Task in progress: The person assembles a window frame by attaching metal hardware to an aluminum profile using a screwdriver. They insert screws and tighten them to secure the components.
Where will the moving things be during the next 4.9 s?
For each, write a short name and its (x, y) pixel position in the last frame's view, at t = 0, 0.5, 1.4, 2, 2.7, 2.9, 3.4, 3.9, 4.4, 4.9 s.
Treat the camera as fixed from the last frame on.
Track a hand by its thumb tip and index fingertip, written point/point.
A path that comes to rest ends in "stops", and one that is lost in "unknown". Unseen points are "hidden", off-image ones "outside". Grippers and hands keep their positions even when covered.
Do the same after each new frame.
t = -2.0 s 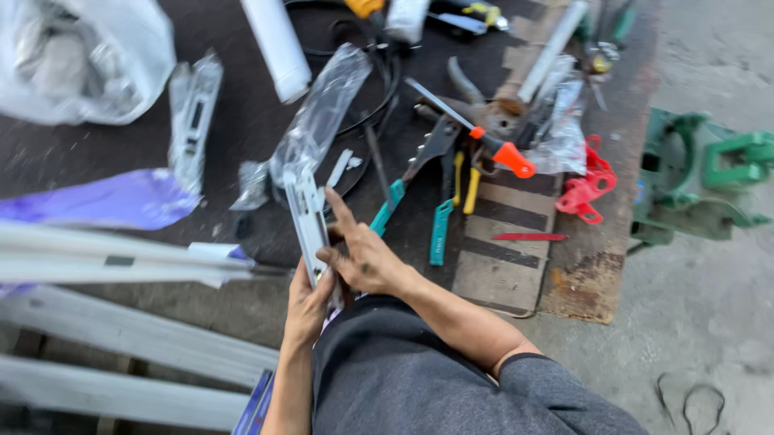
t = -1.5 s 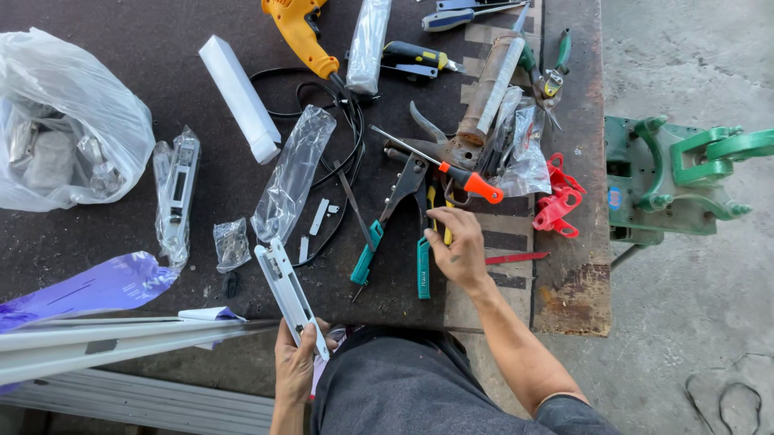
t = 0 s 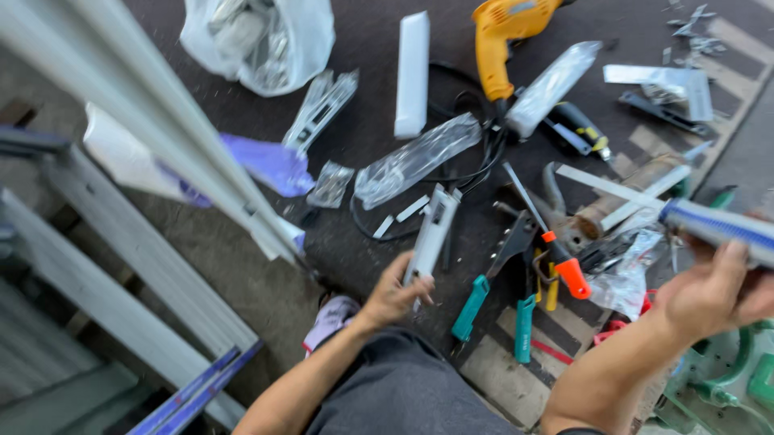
white metal window lock body: (434, 239) (354, 228) (381, 214) (377, 217) (390, 220) (395, 216) (393, 223) (397, 214) (405, 206) (407, 200)
white lock cover plate: (423, 237) (341, 227) (366, 212) (364, 216) hidden hidden hidden hidden hidden hidden
blue and white screwdriver: (689, 217) (543, 275) (517, 301) (496, 291) (505, 288) (504, 293) (502, 296) (503, 298) (503, 290) (503, 286)
small silver screw: hidden hidden (389, 284) (388, 278) (397, 285) (400, 285) (400, 286) (401, 277) (404, 273) (405, 266)
left hand: (434, 278)/(432, 253) (358, 257)/(364, 249) (375, 247)/(386, 231) (377, 243)/(381, 234) (396, 254)/(392, 233) (401, 255)/(395, 232) (399, 255)/(395, 235) (400, 245)/(397, 225) (408, 243)/(402, 219) (406, 231)/(403, 210)
right hand: (731, 240)/outside (573, 282)/(611, 282) (573, 318)/(603, 300) (550, 318)/(566, 293) (553, 297)/(557, 268) (553, 286)/(553, 272) (554, 304)/(550, 281) (552, 299)/(553, 281) (560, 302)/(553, 279) (547, 270)/(546, 262)

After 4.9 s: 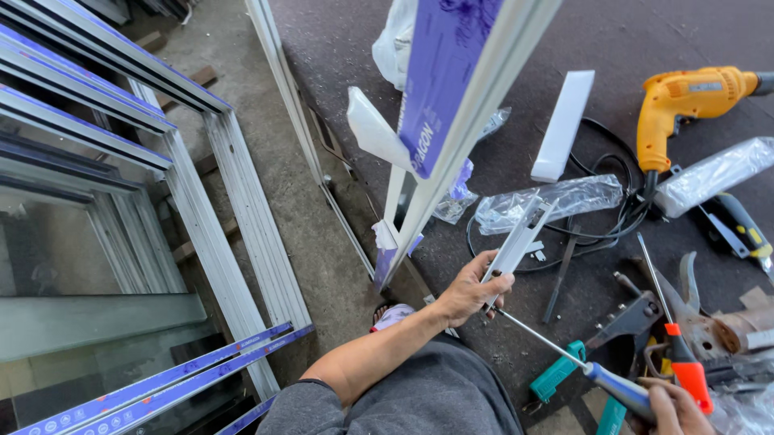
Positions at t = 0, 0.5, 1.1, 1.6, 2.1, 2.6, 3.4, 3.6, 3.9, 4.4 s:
white metal window lock body: (516, 248) (516, 248) (524, 254) (539, 265) (525, 259) (516, 265) (492, 281) (483, 286) (487, 303) (484, 304)
white lock cover plate: hidden hidden (515, 247) (530, 258) (518, 258) (507, 259) (485, 272) (475, 276) (475, 284) (475, 297)
blue and white screwdriver: (593, 371) (595, 361) (602, 367) (597, 368) (592, 367) (592, 369) (588, 372) (608, 372) (606, 369) (609, 364)
small silver screw: (496, 309) (498, 306) hidden hidden hidden (500, 316) (524, 308) stops
left hand: (509, 277)/(508, 255) (511, 275)/(510, 253) (523, 304)/(516, 258) (543, 303)/(538, 265) (535, 298)/(530, 266) (510, 293)/(518, 276) (496, 296)/(500, 284) (492, 288)/(491, 291) (495, 299)/(494, 302) (494, 297)/(495, 302)
right hand: (651, 374)/(650, 365) (632, 348)/(639, 336) (626, 347)/(632, 339) (522, 326)/(532, 315) (515, 322)/(520, 315) (510, 325)/(513, 320) (534, 340)/(539, 334) (563, 326)/(564, 319) (558, 312)/(558, 308) (556, 310)/(557, 307)

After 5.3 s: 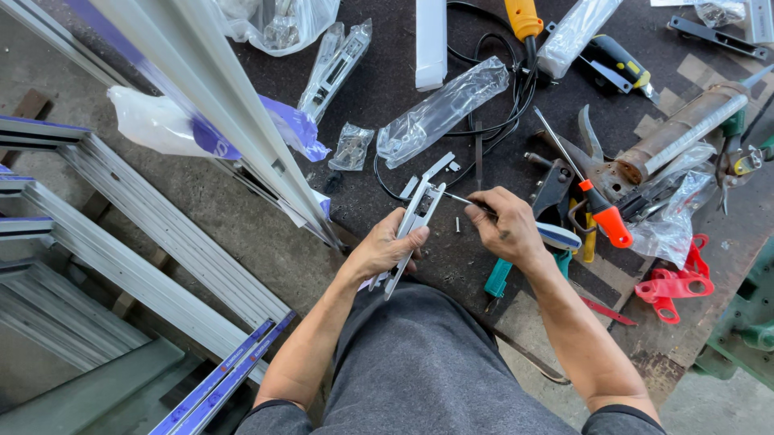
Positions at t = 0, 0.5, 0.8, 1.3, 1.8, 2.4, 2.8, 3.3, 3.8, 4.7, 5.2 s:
blue and white screwdriver: (522, 227) (525, 229) (526, 228) (531, 230) (535, 233) (535, 243) (538, 246) (539, 249) (535, 263) (560, 254) (557, 252)
small silver screw: (443, 192) (444, 195) (445, 197) (447, 198) (448, 202) (451, 202) (453, 207) (457, 206) (457, 203) (475, 227) (474, 221)
left hand: (427, 228)/(422, 228) (424, 230)/(419, 232) (425, 233)/(420, 234) (427, 235)/(424, 235) (422, 234)/(420, 237) (427, 238)/(424, 230) (429, 244)/(426, 232) (432, 241)/(429, 231) (430, 236)/(427, 225) (424, 229)/(419, 221) (423, 223)/(418, 215)
right hand: (470, 209)/(473, 200) (473, 209)/(478, 208) (471, 209)/(470, 205) (465, 217)/(467, 207) (464, 213)/(470, 212) (462, 216)/(470, 212) (462, 217)/(463, 215) (464, 214)/(464, 213) (462, 223)/(468, 218) (465, 231)/(466, 226) (482, 212)/(481, 196)

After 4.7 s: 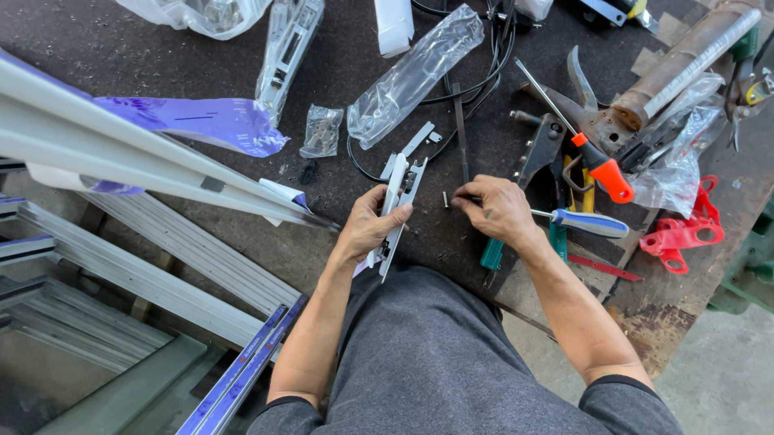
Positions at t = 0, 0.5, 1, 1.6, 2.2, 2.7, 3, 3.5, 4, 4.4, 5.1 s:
white metal window lock body: (403, 220) (404, 212) (419, 204) (452, 200) (437, 186) (385, 192) (359, 205) (355, 195) (325, 150) (326, 154) (184, 210)
white lock cover plate: (388, 208) (384, 203) (392, 201) (357, 169) (351, 155) (347, 144) stops
blue and white screwdriver: (554, 216) (551, 215) (530, 215) (530, 215) (530, 215) (530, 215) (530, 215) (530, 215) hidden hidden hidden
aluminum window frame with purple film: (163, 163) (163, 163) (163, 163) (163, 163) (163, 163) (163, 163) (163, 163) (222, 111) (169, 127) (101, 203) outside
left hand: (411, 205)/(406, 197) (409, 199)/(404, 191) (423, 196)/(407, 192) (365, 167)/(342, 139) (357, 150)/(335, 116) (360, 241)/(353, 201) (310, 246)/(309, 218) (288, 209)/(286, 186) (276, 202)/(265, 171) (303, 206)/(182, 157) (109, 285)/outside
right hand: (455, 201)/(456, 195) (471, 179)/(468, 162) (414, 230)/(417, 190) (465, 210)/(441, 183) (445, 194)/(433, 167) (385, 212)/(404, 166) (352, 224)/(359, 193) (341, 184)/(332, 167) (295, 144)/(281, 120) (293, 177)/(281, 149) (163, 266)/(154, 251)

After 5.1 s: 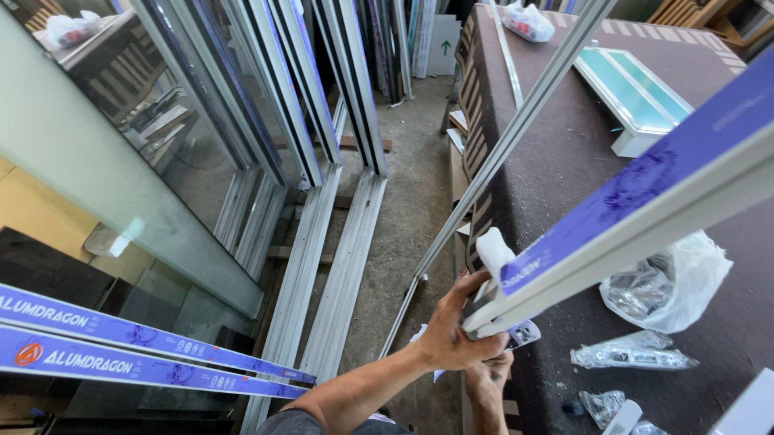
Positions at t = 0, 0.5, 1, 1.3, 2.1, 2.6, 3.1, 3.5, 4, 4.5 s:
white metal window lock body: (514, 338) (412, 335) (382, 332) (381, 333) (383, 320) (376, 322) (378, 326) (386, 329) hidden hidden
aluminum window frame with purple film: (514, 290) (401, 288) (369, 314) (363, 307) (378, 319) (393, 333) (384, 327) (378, 316) stops
left hand: (499, 338)/(483, 273) (388, 344)/(369, 264) (368, 304)/(373, 304) (347, 271)/(338, 284) (364, 274)/(351, 291) (386, 303)/(362, 280) (396, 322)/(351, 279) (391, 314)/(349, 279) (394, 310)/(358, 280) (401, 313)/(364, 281)
right hand: (458, 332)/(462, 321) (374, 333)/(390, 304) (336, 347)/(358, 307) (332, 353)/(360, 306) (380, 342)/(381, 310) (368, 361)/(385, 318) (360, 354)/(377, 323) (361, 334)/(370, 298) (363, 340)/(355, 304) (366, 329)/(351, 309)

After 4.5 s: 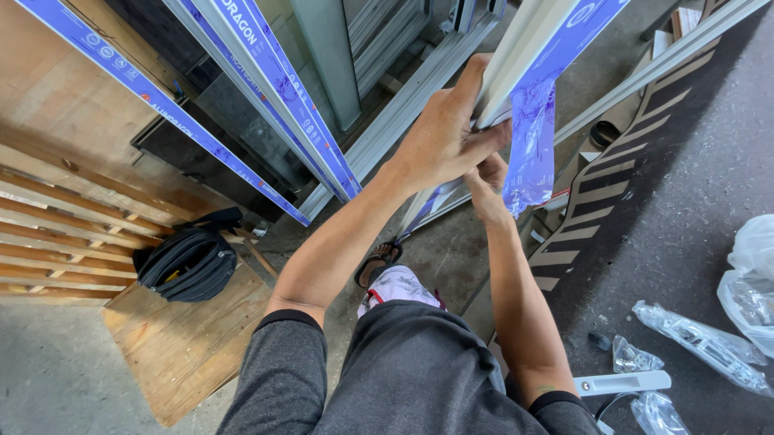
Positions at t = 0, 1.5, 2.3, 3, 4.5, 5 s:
aluminum window frame with purple film: (508, 94) (469, 60) (459, 65) (454, 58) (632, 234) (737, 360)
left hand: (518, 134)/(506, 70) (482, 86)/(476, 12) (482, 82)/(471, 29) (479, 81)/(467, 32) (587, 250)/(675, 229) outside
right hand: (464, 147)/(457, 125) (428, 166)/(450, 136) (471, 162)/(459, 174) (431, 149)/(445, 122) (524, 235)/(568, 232) (614, 313)/(683, 319)

